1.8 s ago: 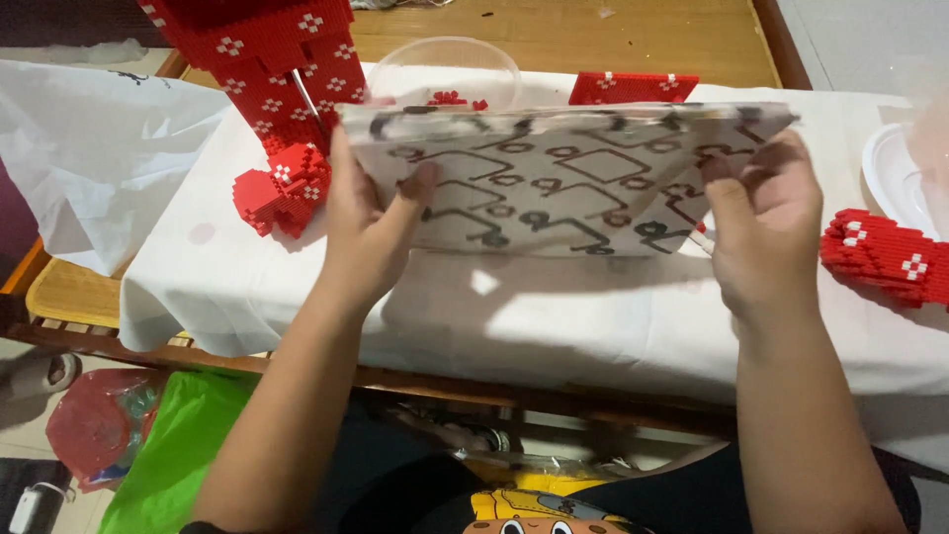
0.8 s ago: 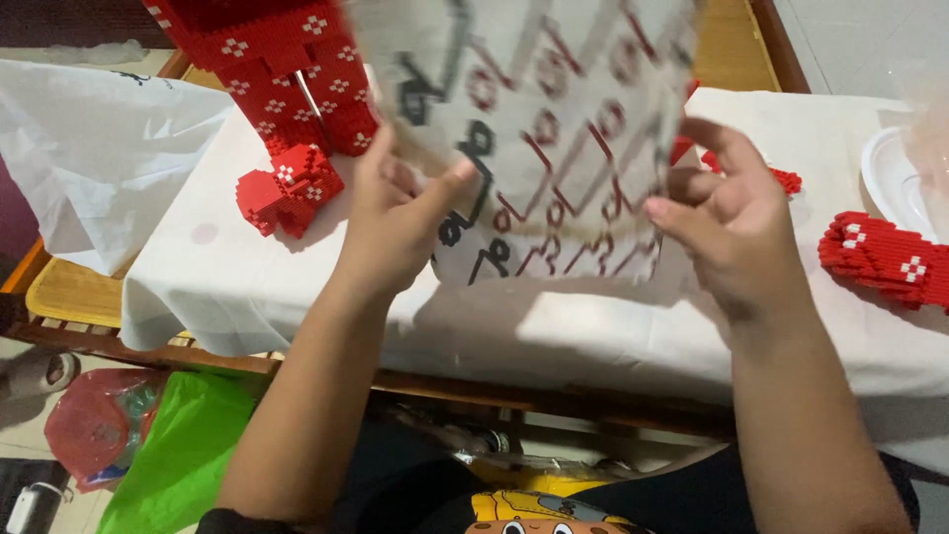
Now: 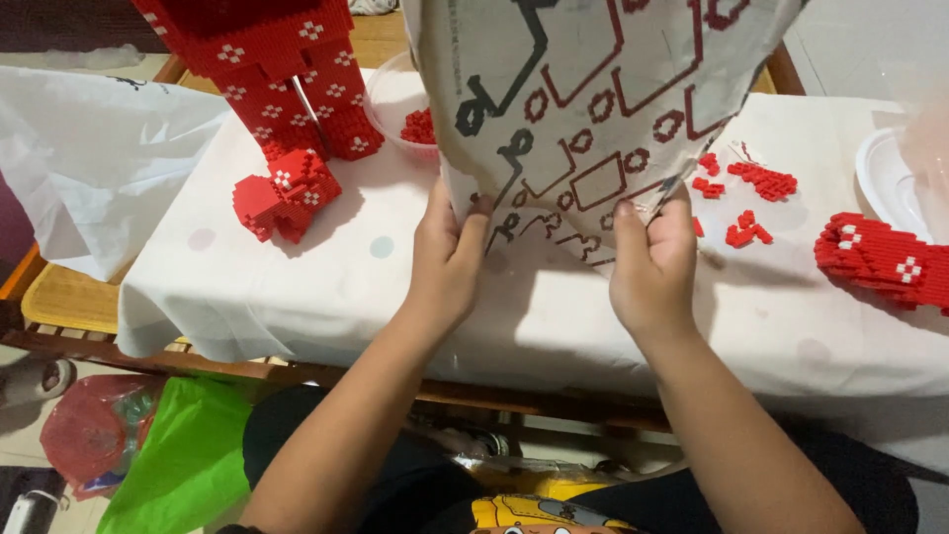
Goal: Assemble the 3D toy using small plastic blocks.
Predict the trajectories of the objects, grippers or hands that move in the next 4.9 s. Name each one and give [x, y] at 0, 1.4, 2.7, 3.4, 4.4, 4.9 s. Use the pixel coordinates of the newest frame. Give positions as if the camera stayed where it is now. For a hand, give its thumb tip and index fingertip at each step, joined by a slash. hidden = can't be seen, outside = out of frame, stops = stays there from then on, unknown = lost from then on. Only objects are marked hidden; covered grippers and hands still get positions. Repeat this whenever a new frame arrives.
stack of printed instruction sheets: [578, 111] [548, 147] [539, 188] [536, 238] [490, 262] [477, 253]
left hand: [478, 215]/[482, 181] [401, 194]/[415, 184] [435, 237]/[419, 204] [400, 262]/[418, 260] [410, 272]/[366, 217] [390, 236]/[373, 225]
right hand: [627, 215]/[633, 177] [688, 162]/[694, 142] [655, 250]/[704, 206] [702, 247]/[710, 222] [625, 247]/[663, 215] [617, 256]/[625, 259]

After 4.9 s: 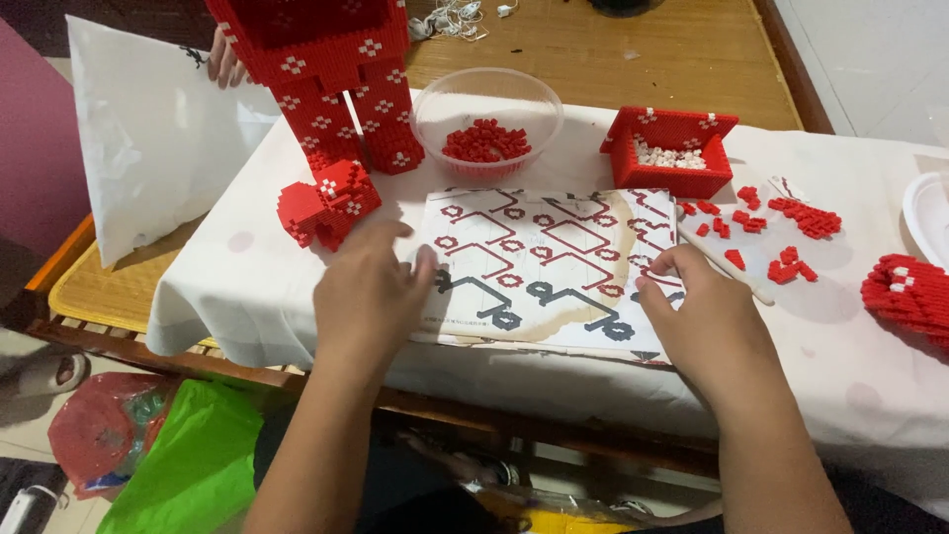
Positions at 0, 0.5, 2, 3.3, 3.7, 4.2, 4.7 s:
shorter hollow red block assembly: [328, 205] [322, 200] [623, 333] [573, 201] [571, 223] [575, 226] [576, 229]
longer hollow red block assembly: [909, 297] [909, 297] [909, 297] [695, 228] [647, 227] stops
left hand: [427, 250]/[410, 238] [344, 232]/[301, 185] [643, 392]/[630, 295] [573, 228]/[539, 145] [584, 247]/[544, 155] [573, 263]/[559, 168] [566, 264]/[563, 169]
right hand: [647, 282]/[654, 285] [658, 274]/[674, 276] [696, 281]/[645, 275] [764, 193]/[714, 145] [662, 214]/[646, 165] [686, 209]/[652, 170] [690, 204]/[647, 167]

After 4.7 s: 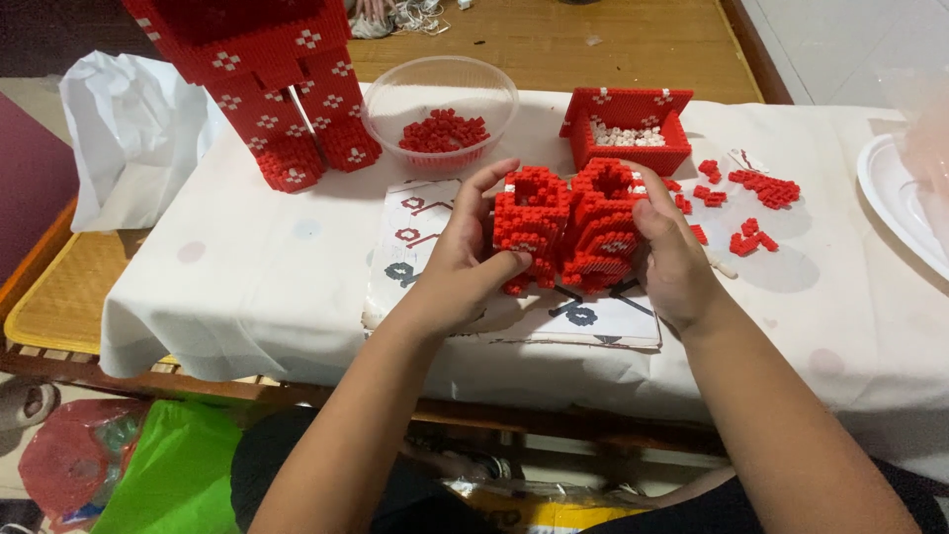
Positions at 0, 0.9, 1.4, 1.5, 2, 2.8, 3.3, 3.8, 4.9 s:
left hand: [523, 262]/[513, 166] [518, 266]/[516, 170] [519, 267]/[515, 173] [520, 268]/[514, 174] [517, 269]/[511, 171] [522, 268]/[512, 173] [538, 271]/[515, 171] [536, 268]/[485, 146] [549, 259]/[523, 177]
right hand: [638, 194]/[598, 159] [642, 199]/[599, 151] [642, 204]/[603, 158] [642, 205]/[604, 157] [643, 206]/[607, 157] [635, 210]/[605, 157] [598, 248]/[604, 156] [607, 255]/[619, 153] [597, 254]/[609, 168]

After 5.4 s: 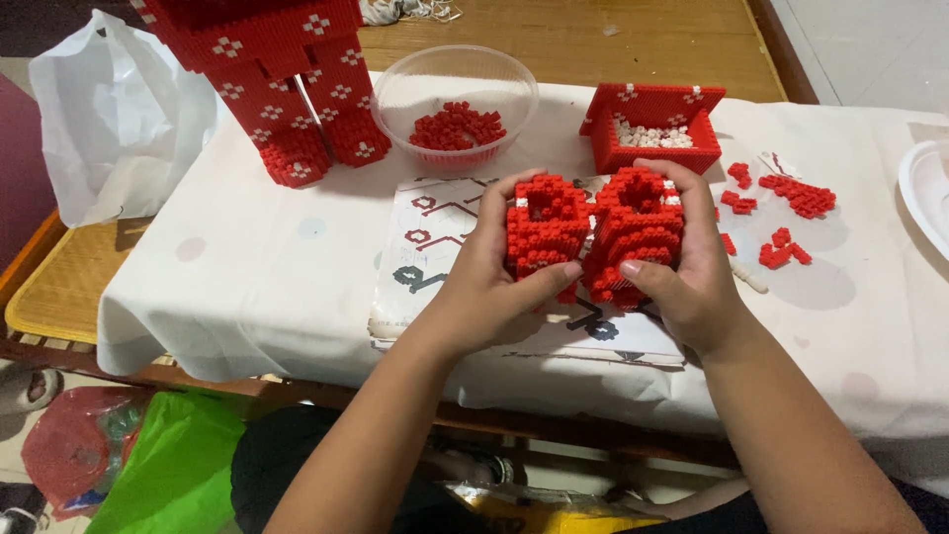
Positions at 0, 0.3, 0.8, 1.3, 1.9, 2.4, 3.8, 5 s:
shorter hollow red block assembly: [547, 231] [548, 233] [540, 228] [536, 234] [535, 234] [528, 220] [524, 208] [588, 168]
longer hollow red block assembly: [636, 234] [635, 236] [632, 234] [633, 234] [633, 234] [633, 231] [636, 214] [813, 185]
left hand: [572, 266]/[545, 179] [577, 270]/[546, 180] [571, 268]/[535, 168] [561, 275]/[541, 188] [560, 272]/[537, 188] [543, 257]/[526, 170] [559, 248]/[501, 160] [594, 238]/[607, 109]
right hand: [621, 260]/[637, 167] [623, 265]/[641, 169] [614, 268]/[639, 161] [606, 279]/[656, 183] [599, 280]/[655, 182] [596, 273]/[652, 175] [594, 252]/[662, 161] [764, 224]/[840, 144]

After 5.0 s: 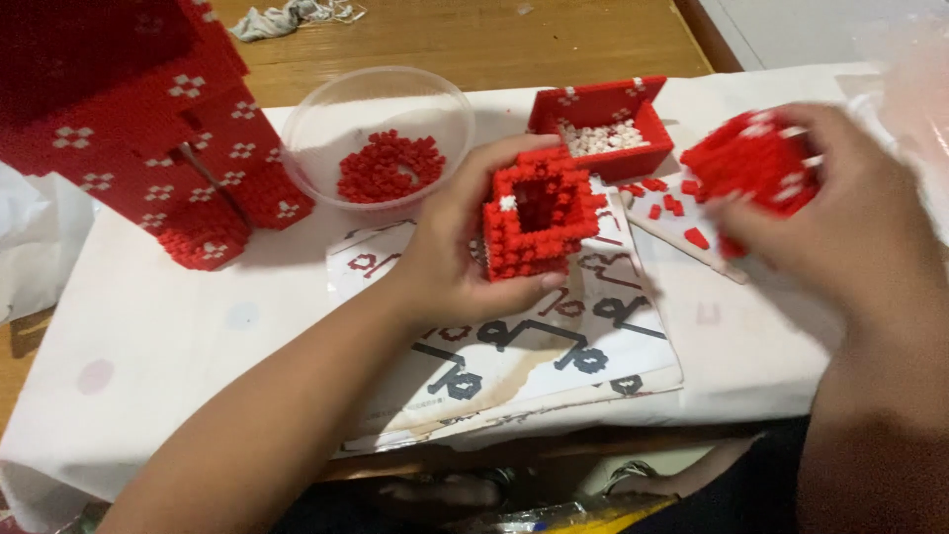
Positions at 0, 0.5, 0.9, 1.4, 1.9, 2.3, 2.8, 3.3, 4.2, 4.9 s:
shorter hollow red block assembly: [540, 212] [517, 204] [525, 215] [527, 218] [515, 209] [514, 210] [516, 199] [517, 206] [541, 219] [537, 221]
longer hollow red block assembly: [752, 168] [773, 180] stops
left hand: [561, 283]/[548, 148] [528, 255]/[534, 158] [535, 274]/[543, 184] [536, 284]/[535, 171] [546, 251]/[527, 161] [553, 251]/[520, 152] [542, 236]/[519, 144] [553, 249]/[519, 153] [537, 288]/[564, 182] [534, 290]/[560, 187]
right hand: [714, 214]/[768, 123] [722, 131]/[777, 97] [574, 121]/[591, 131] [579, 127]/[590, 138] [522, 191]/[528, 166] [525, 184]/[532, 166] [531, 181]/[546, 166] [528, 184]/[533, 166] [373, 157]/[392, 157] [369, 130]/[386, 138]

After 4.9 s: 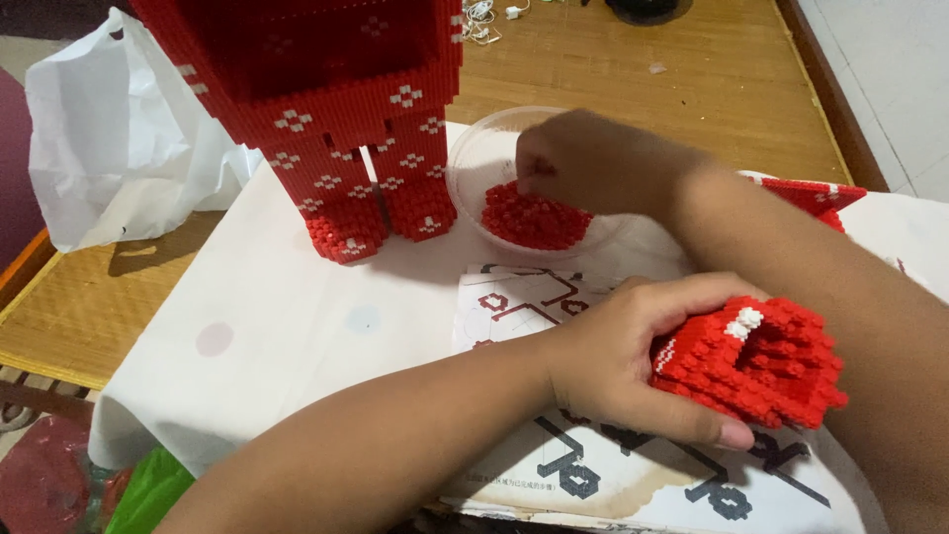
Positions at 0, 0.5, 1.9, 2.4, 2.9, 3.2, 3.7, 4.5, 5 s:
shorter hollow red block assembly: [749, 360] [714, 299] [717, 331] [716, 331] [710, 334] [707, 333] [706, 332] [715, 329] [697, 344]
tiny white block: [750, 317] [701, 267] [725, 374] [721, 374] [713, 374] [708, 372] [709, 372] [714, 330] [701, 304]
tiny red block: hidden [805, 182] [741, 377] [737, 379] [731, 378] [728, 375] [731, 374] [734, 331] hidden
left hand: [735, 444]/[783, 328] [720, 359]/[722, 256] [742, 397]/[740, 298] [732, 398]/[749, 286] [734, 421]/[743, 292] [730, 416]/[737, 288] [733, 416]/[731, 287] [749, 388]/[733, 284] [736, 356]/[723, 317]
right hand: [532, 179]/[545, 191] [810, 177]/[820, 183] [745, 387]/[758, 387] [733, 407]/[758, 394] [730, 399]/[750, 388] [722, 403]/[749, 388] [729, 385]/[749, 391] [749, 379]/[761, 330] [753, 324]/[730, 308]

